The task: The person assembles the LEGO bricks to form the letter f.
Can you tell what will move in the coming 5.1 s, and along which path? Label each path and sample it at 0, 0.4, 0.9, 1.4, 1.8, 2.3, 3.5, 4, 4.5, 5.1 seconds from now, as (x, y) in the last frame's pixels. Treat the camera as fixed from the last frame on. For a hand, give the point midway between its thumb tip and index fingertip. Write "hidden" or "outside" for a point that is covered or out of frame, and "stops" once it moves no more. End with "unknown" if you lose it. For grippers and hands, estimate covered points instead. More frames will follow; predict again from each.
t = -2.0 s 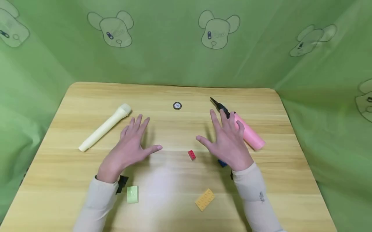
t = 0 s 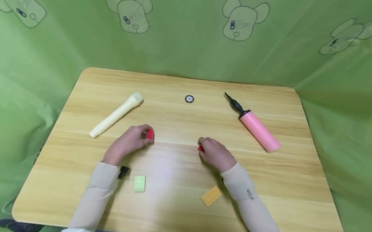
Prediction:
red LEGO brick: (151, 135) (158, 135) (172, 132) (182, 135) (183, 135) (184, 134) (186, 134) (190, 135) (189, 142) (188, 141)
red LEGO brick: (201, 148) (200, 143) (194, 132) (189, 129) (188, 130) (188, 129) (189, 131) (193, 132) (191, 139) (189, 136)
left hand: (163, 138) (172, 137) (185, 135) (194, 136) (196, 136) (197, 134) (199, 135) (200, 137) (199, 141) (198, 141)
right hand: (208, 149) (208, 145) (202, 132) (197, 130) (197, 130) (198, 129) (200, 130) (200, 135) (198, 142) (208, 163)

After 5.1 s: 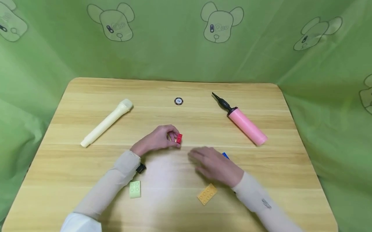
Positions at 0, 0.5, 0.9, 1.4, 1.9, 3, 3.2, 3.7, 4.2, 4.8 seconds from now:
yellow LEGO plate: (207, 194) (204, 195) (204, 195) (189, 148) (182, 133) (178, 134) stops
right hand: (200, 161) (210, 194) (211, 194) (198, 148) (189, 133) (186, 135) stops

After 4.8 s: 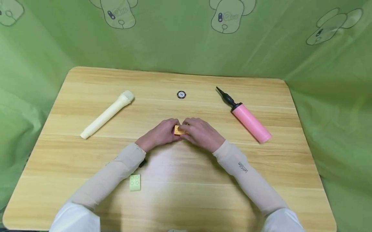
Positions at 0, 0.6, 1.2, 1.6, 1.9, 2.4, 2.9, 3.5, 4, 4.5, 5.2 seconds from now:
blue LEGO brick: (227, 154) (227, 154) (227, 154) (227, 154) (227, 154) (225, 148) (211, 138) (197, 129) (184, 128) stops
right hand: (190, 134) (216, 135) (233, 151) (234, 153) (232, 154) (229, 149) (217, 140) (204, 131) (191, 129) stops

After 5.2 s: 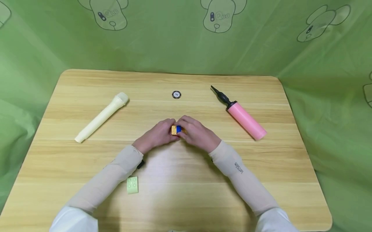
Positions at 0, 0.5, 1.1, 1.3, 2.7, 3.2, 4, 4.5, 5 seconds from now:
light green LEGO brick: (133, 185) (133, 185) (133, 185) (133, 185) (133, 185) (132, 183) (158, 171) (167, 168) (167, 163)
right hand: (186, 130) (186, 130) (186, 131) (186, 130) (151, 177) (147, 183) (171, 172) (176, 165) (177, 168)

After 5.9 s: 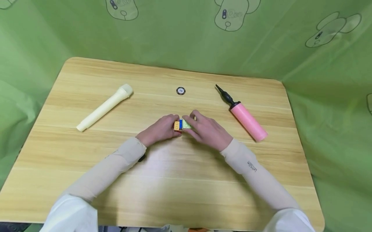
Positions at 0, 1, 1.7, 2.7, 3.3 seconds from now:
yellow LEGO plate: (177, 126) (177, 126) (177, 126) (185, 123) (186, 121)
blue LEGO brick: (181, 124) hidden hidden (183, 120) (185, 117)
light green LEGO brick: (187, 124) (184, 122) (185, 121) (186, 114) (186, 111)
left hand: (190, 130) (190, 129) (190, 130) (191, 126) (191, 122)

